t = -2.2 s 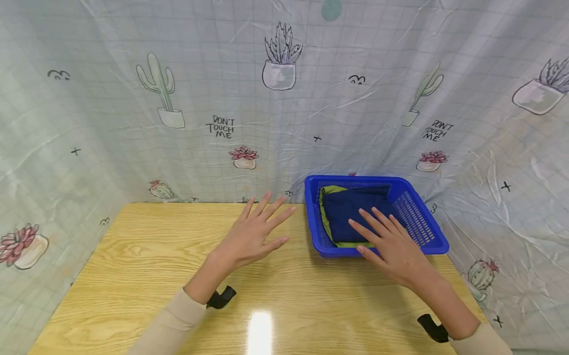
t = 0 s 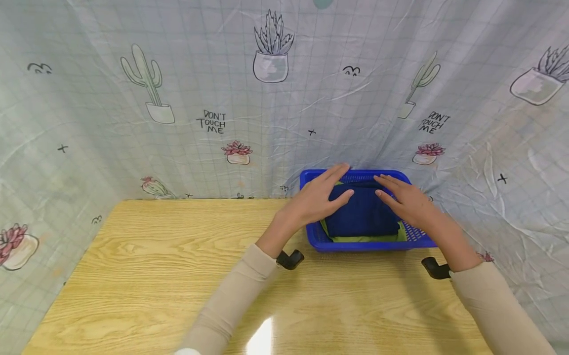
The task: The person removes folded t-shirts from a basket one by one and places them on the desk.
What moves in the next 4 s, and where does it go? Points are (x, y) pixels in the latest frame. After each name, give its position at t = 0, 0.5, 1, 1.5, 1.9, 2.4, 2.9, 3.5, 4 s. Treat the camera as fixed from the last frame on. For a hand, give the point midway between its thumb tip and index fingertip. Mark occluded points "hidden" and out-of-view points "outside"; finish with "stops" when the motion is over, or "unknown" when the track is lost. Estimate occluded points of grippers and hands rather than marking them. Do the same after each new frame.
left hand: (351, 178) (346, 173) (338, 187) (345, 198) (343, 202) (346, 200) stops
right hand: (374, 186) (374, 176) (373, 178) (372, 197) (377, 199) (371, 192) (367, 203) (368, 204) (374, 199)

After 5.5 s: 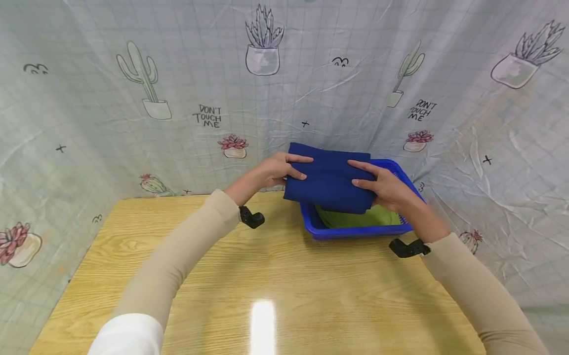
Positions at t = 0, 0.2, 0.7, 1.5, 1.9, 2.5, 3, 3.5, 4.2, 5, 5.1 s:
folded navy blue t-shirt: (329, 178) (314, 188) (289, 197) (268, 197) (239, 195) (213, 192) (197, 191) (182, 195) (191, 209) stops
left hand: (308, 169) (294, 177) (270, 187) (248, 192) (223, 192) (195, 192) (178, 192) (164, 197) (171, 206) stops
right hand: (349, 170) (335, 180) (310, 189) (287, 190) (261, 188) (234, 187) (216, 188) (199, 194) (208, 202) (211, 202) (213, 202)

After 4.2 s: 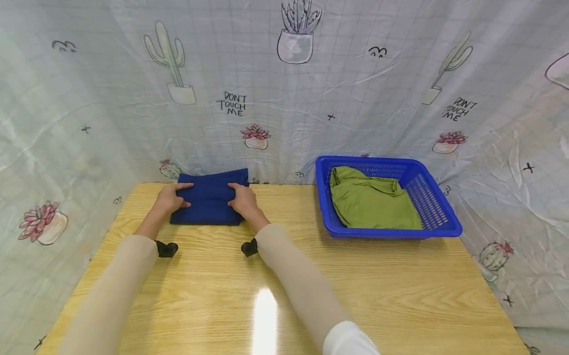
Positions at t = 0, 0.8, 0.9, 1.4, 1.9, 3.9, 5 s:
left hand: (188, 194) (189, 194) (192, 192) (224, 178) (264, 170) (355, 184) (365, 192)
right hand: (226, 193) (229, 194) (231, 194) (259, 179) (312, 168) (395, 193) (393, 192)

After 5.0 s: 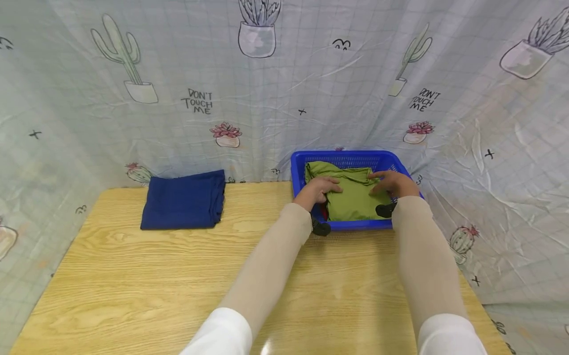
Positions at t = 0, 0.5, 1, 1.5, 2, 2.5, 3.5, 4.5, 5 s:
folded lime green t-shirt: (353, 193) (353, 191) (351, 194) (348, 195) (350, 183) (344, 172) (307, 168) (244, 179) (200, 194)
left hand: (340, 186) (335, 175) (330, 177) (330, 181) (331, 172) (325, 160) (284, 159) (221, 173) (177, 192)
right hand: (367, 185) (371, 176) (367, 174) (355, 177) (363, 171) (363, 157) (329, 155) (268, 167) (225, 183)

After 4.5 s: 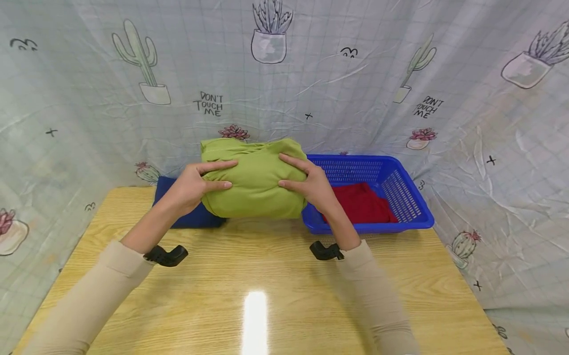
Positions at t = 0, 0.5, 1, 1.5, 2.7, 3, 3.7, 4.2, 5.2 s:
folded lime green t-shirt: (254, 179) (211, 193) (170, 208) (141, 226) (146, 251) stops
left hand: (231, 174) (188, 191) (143, 203) (112, 217) (123, 240) (114, 235) (120, 225) (203, 198) (304, 167)
right hand: (277, 169) (235, 183) (197, 193) (171, 215) (176, 241) (176, 241) (189, 239) (233, 227) (323, 178)

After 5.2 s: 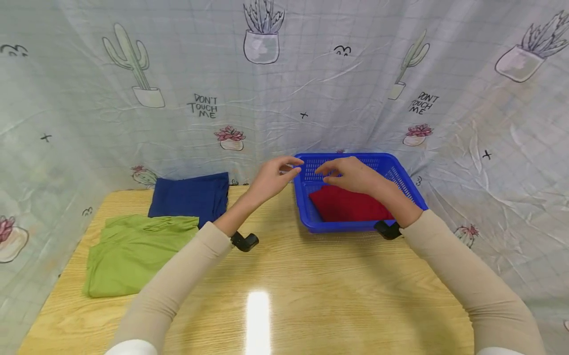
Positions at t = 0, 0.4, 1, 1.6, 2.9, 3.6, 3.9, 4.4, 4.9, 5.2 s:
folded red t-shirt: (349, 205) (349, 205) (349, 205) (352, 204) (351, 201) (350, 201) (351, 201) (353, 185) (344, 185) (330, 193)
left hand: (301, 167) (326, 160) (335, 192) (333, 194) (338, 187) (336, 189) (338, 188) (335, 173) (320, 175) (307, 182)
right hand: (319, 177) (348, 163) (362, 162) (369, 192) (359, 193) (357, 196) (358, 196) (362, 174) (354, 171) (344, 179)

